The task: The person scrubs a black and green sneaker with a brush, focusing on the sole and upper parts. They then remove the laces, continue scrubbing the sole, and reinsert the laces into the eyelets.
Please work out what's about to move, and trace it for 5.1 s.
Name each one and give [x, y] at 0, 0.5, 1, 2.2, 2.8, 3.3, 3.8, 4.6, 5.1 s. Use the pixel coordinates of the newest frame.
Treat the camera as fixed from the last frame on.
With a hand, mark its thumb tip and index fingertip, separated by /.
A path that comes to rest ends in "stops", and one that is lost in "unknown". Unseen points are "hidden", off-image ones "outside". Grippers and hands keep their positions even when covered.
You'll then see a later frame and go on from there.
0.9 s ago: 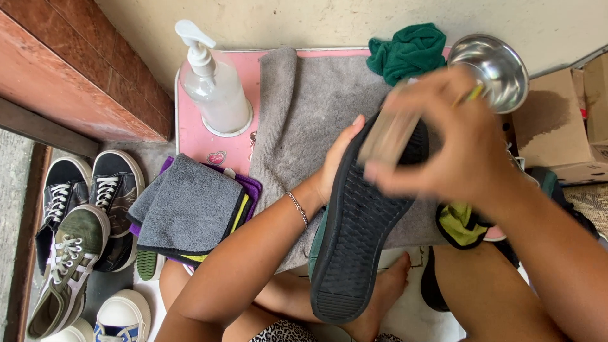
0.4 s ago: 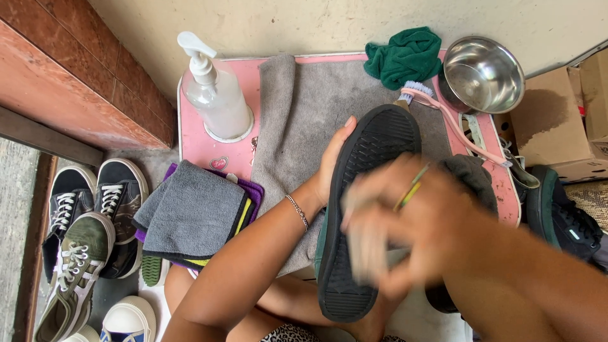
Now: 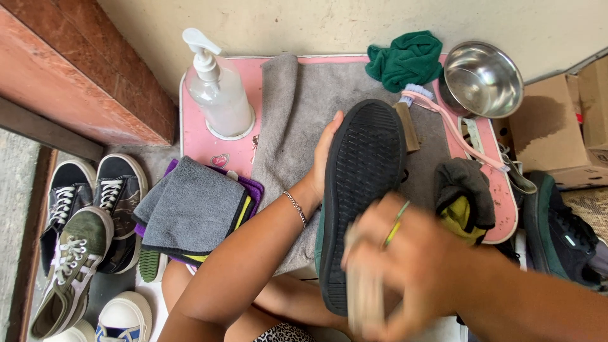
wooden block scrub brush: [366, 285] [424, 153] [406, 162] [420, 141] [395, 198] [383, 133] [385, 172] [387, 227] [378, 262]
left hand: [343, 115]/[382, 124] [343, 114]/[381, 124] [350, 113]/[388, 123] [351, 112]/[388, 124] [356, 116]/[391, 124] [356, 115]/[400, 133] [350, 115]/[381, 129] [346, 115]/[376, 126] [345, 116]/[375, 123]
right hand: [365, 293]/[356, 254] [402, 196]/[426, 137] [391, 200]/[407, 141] [402, 189]/[422, 122] [401, 233]/[380, 166] [379, 180]/[372, 109] [357, 333]/[330, 301] [381, 257]/[379, 214] [370, 288]/[365, 253]

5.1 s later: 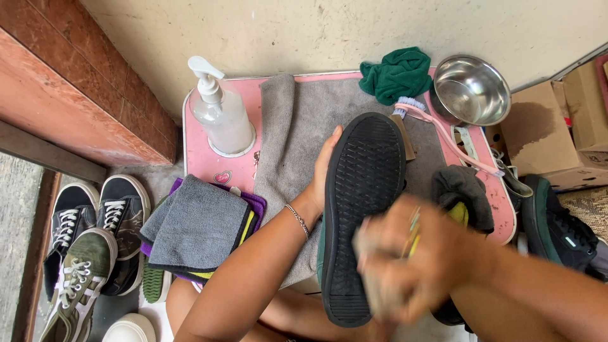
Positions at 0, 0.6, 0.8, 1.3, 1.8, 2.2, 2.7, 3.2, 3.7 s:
wooden block scrub brush: [381, 270] [388, 147] [347, 193] [340, 240] [369, 279] [390, 218] [373, 136] [370, 123] [423, 144]
left hand: [341, 129]/[370, 135] [345, 128]/[386, 137] [343, 128]/[383, 126] [343, 130]/[380, 131] [337, 125]/[378, 133] [336, 118]/[375, 123] [334, 125]/[371, 121] [336, 127]/[372, 126] [335, 123]/[375, 130]
right hand: [375, 296]/[368, 261] [377, 181]/[385, 128] [342, 234]/[343, 178] [342, 265]/[334, 211] [376, 301]/[355, 243] [384, 259]/[390, 201] [355, 172]/[372, 115] [355, 168]/[364, 110] [409, 183]/[427, 132]

